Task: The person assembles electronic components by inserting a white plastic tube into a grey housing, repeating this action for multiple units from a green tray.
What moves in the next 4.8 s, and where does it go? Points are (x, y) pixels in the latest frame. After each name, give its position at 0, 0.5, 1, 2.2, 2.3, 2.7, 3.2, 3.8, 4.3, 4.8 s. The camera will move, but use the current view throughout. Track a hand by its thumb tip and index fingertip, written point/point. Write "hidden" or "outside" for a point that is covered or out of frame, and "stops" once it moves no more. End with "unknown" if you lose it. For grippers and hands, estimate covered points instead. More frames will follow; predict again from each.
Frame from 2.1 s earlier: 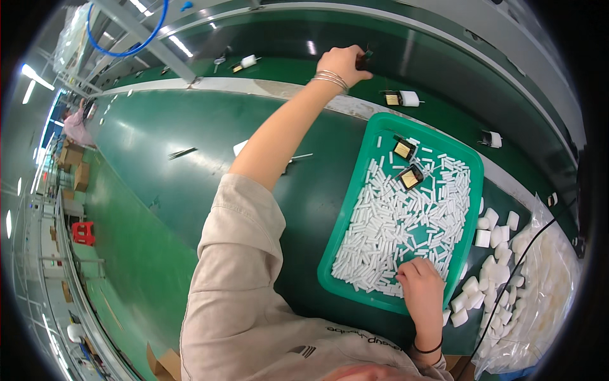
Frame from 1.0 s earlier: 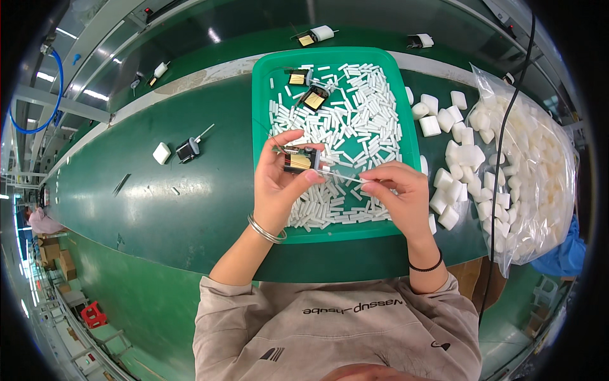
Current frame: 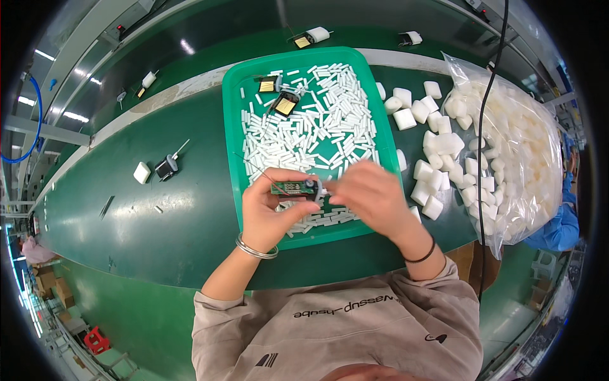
black and grey electronic assembly: (299, 189) (278, 175) (269, 185) (302, 203) (302, 203) (117, 101) (130, 89) stops
black and grey electronic assembly: (121, 96) (121, 96) (121, 96) (121, 96) (121, 96) (121, 96) (162, 43) (257, 147) (296, 196) (287, 182)
white foam block: (404, 119) (409, 117) (327, 188) (337, 196) (337, 195) (133, 94) (139, 79) stops
small white tube: (325, 192) (307, 176) (303, 181) hidden hidden hidden hidden hidden hidden hidden
small white tube: hidden hidden hidden hidden hidden hidden hidden (342, 181) (329, 192) (320, 182)
left hand: (317, 207)/(303, 175) (298, 187)/(280, 161) (291, 200)/(266, 173) (310, 214)/(300, 189) (312, 213)/(302, 189) (133, 104)/(120, 108) (174, 63)/(160, 72) (277, 164)/(274, 138) (321, 209)/(314, 183) (310, 198)/(303, 173)
right hand: (341, 192)/(342, 181) (409, 126)/(414, 110) (334, 194)/(337, 172) (328, 209)/(341, 187) (329, 208)/(341, 182) (332, 217)/(329, 181) (334, 200)/(336, 191) (341, 184)/(341, 177) (340, 192)/(342, 185) (374, 146)/(369, 128)

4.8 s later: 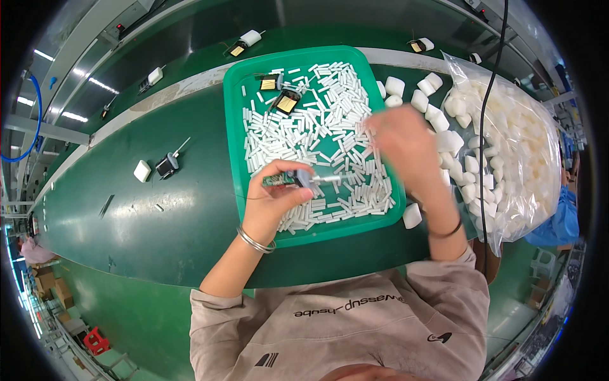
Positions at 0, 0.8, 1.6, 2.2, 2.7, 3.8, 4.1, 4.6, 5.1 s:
black and grey electronic assembly: (289, 178) (271, 175) (279, 193) (219, 119) (109, 106) (131, 94) stops
black and grey electronic assembly: (106, 112) (106, 112) (106, 112) (106, 112) (106, 112) (288, 177) (299, 190) (315, 205) (273, 171)
white foam block: (393, 102) (408, 105) (325, 190) (259, 116) (109, 102) (123, 92) stops
small white tube: (322, 179) (312, 169) hidden hidden hidden hidden hidden hidden hidden
small white tube: hidden hidden hidden hidden hidden (356, 179) (350, 187) (333, 205) (307, 162)
left hand: (312, 195)/(305, 170) (297, 182)/(293, 162) (317, 209)/(301, 185) (252, 131)/(244, 120) (121, 99)/(98, 119) (306, 191)/(296, 162) (309, 198)/(304, 175) (325, 217)/(329, 194) (290, 175)/(289, 149)
right hand: (375, 143)/(370, 125) (412, 115)/(411, 97) (334, 209)/(347, 182) (335, 192)/(349, 143) (346, 214)/(340, 182) (357, 185)/(355, 176) (351, 189)/(351, 180) (340, 211)/(342, 200) (401, 82)/(393, 68)

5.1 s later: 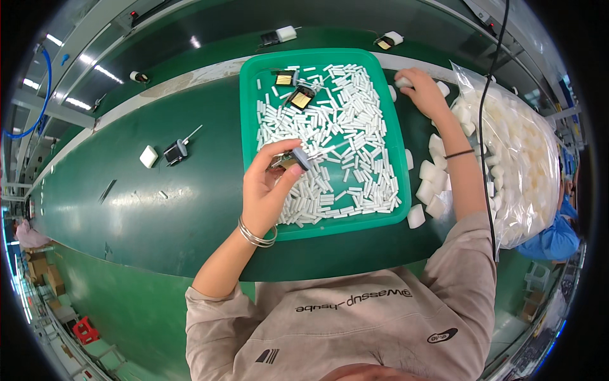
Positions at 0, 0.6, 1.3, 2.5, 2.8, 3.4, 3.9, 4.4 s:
black and grey electronic assembly: (290, 160) (281, 172) (299, 190) (131, 85) stops
black and grey electronic assembly: (285, 78) (285, 78) (285, 78) (293, 73) (310, 95) (296, 141) (316, 179) (326, 199)
white foam block: (404, 82) (342, 171) (333, 187) (138, 77) stops
small white tube: (316, 157) (308, 169) hidden hidden hidden hidden hidden hidden
small white tube: hidden hidden hidden (328, 195) (359, 171) (358, 176) (367, 177) (354, 192)
left hand: (299, 169)/(299, 144) (297, 186)/(280, 161) (321, 211)/(316, 184) (299, 84)/(294, 78) (306, 115)/(311, 85) (305, 160)/(304, 135) (328, 187)/(285, 150) (341, 218)/(332, 178)
right hand: (406, 86)/(399, 73) (343, 187)/(340, 160) (330, 210)/(347, 188) (332, 202)/(336, 192) (358, 177)/(358, 166) (358, 180)/(354, 171) (362, 178)/(365, 173) (362, 190)/(362, 183)

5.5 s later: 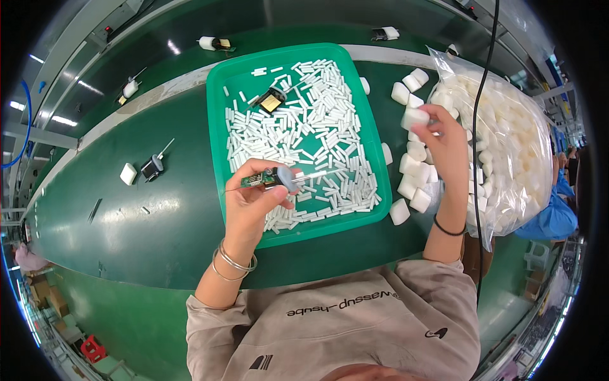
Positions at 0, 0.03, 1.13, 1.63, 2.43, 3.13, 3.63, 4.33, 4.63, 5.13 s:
black and grey electronic assembly: (269, 178) (269, 181) (228, 166) (225, 186) (244, 217) (209, 138) (107, 97) stops
black and grey electronic assembly: hidden hidden hidden hidden (175, 54) (175, 54) (175, 54) (228, 51) (283, 171) (272, 179)
white foam block: (415, 118) (406, 121) (294, 258) (286, 275) (299, 204) (239, 121) (112, 87) stops
small white tube: (301, 177) (301, 179) (258, 170) (259, 162) hidden hidden hidden hidden hidden hidden
small white tube: hidden hidden hidden hidden hidden hidden hidden (324, 167) (337, 168) (346, 165)
left hand: (282, 187)/(281, 171) (282, 189)/(280, 171) (243, 189)/(233, 167) (245, 186)/(231, 169) (289, 219)/(269, 194) (237, 150)/(226, 133) (114, 99)/(93, 113) (242, 59)/(235, 49) (296, 173)/(289, 157) (286, 180)/(269, 160)
right hand: (414, 129)/(420, 110) (406, 135)/(411, 114) (322, 268)/(303, 261) (302, 279)/(280, 263) (318, 207)/(325, 174) (308, 199)/(334, 129) (313, 209)/(306, 184) (331, 172)/(330, 163) (337, 172)/(335, 161) (345, 168)/(342, 159)

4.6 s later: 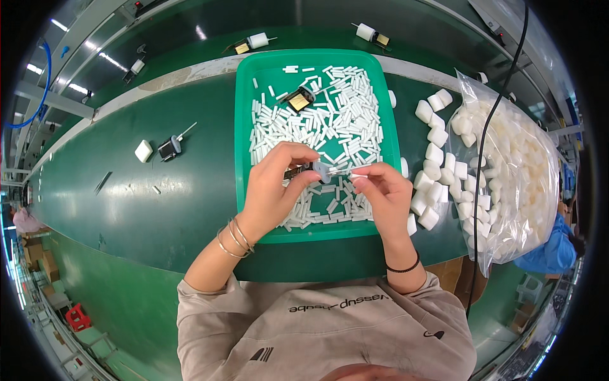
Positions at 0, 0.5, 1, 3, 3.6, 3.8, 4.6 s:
black and grey electronic assembly: (306, 171) (295, 178) (302, 197) (290, 199) (287, 190) (177, 79) (176, 55)
black and grey electronic assembly: (141, 50) (141, 50) (141, 50) (141, 50) (141, 50) (141, 50) (217, 7)
white foam block: (438, 136) (438, 136) (438, 136) (330, 198) (326, 186) (202, 67) (164, 56)
small white tube: (358, 176) (367, 175) (335, 195) hidden hidden hidden hidden
left hand: (319, 176)/(315, 159) (308, 181)/(295, 159) (323, 200)/(311, 183) (314, 212)/(299, 187) (320, 206)/(314, 172) (205, 88)/(198, 80) (225, 11)/(219, 14)
right hand: (357, 181)/(357, 169) (365, 178)/(364, 169) (345, 196)/(346, 189) (335, 214)/(344, 177) (328, 219)/(357, 160) (331, 207)/(334, 167) (334, 208)/(336, 196)

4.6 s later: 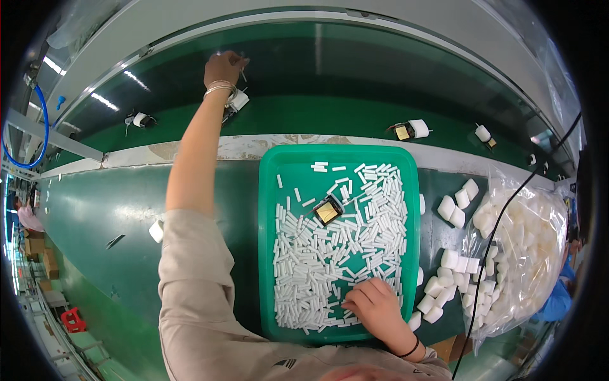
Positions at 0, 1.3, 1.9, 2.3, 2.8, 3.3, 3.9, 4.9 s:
black and grey electronic assembly: (236, 62) (315, 320) (333, 335) (324, 324) (316, 327) (313, 354) (332, 340) (210, 218)
white foam block: (446, 208) (446, 208) (446, 208) (446, 212) (447, 218) (357, 322) (363, 341) (239, 206)
small white tube: hidden (362, 300) (354, 307) (345, 298) (346, 295) (340, 315) hidden hidden
left hand: (245, 62)/(238, 64) (328, 302)/(311, 272) (347, 318)/(333, 298) (339, 308)/(328, 287) (335, 309)/(330, 288) (328, 329)/(319, 308) (344, 331)/(343, 310) (233, 205)/(229, 189)
right hand: (350, 306)/(352, 298) (361, 304)/(361, 297) (362, 311)/(365, 307) (424, 237)/(429, 223) (450, 223)/(452, 209) (356, 316)/(363, 302) (349, 334)/(369, 326) (351, 326)/(358, 294)

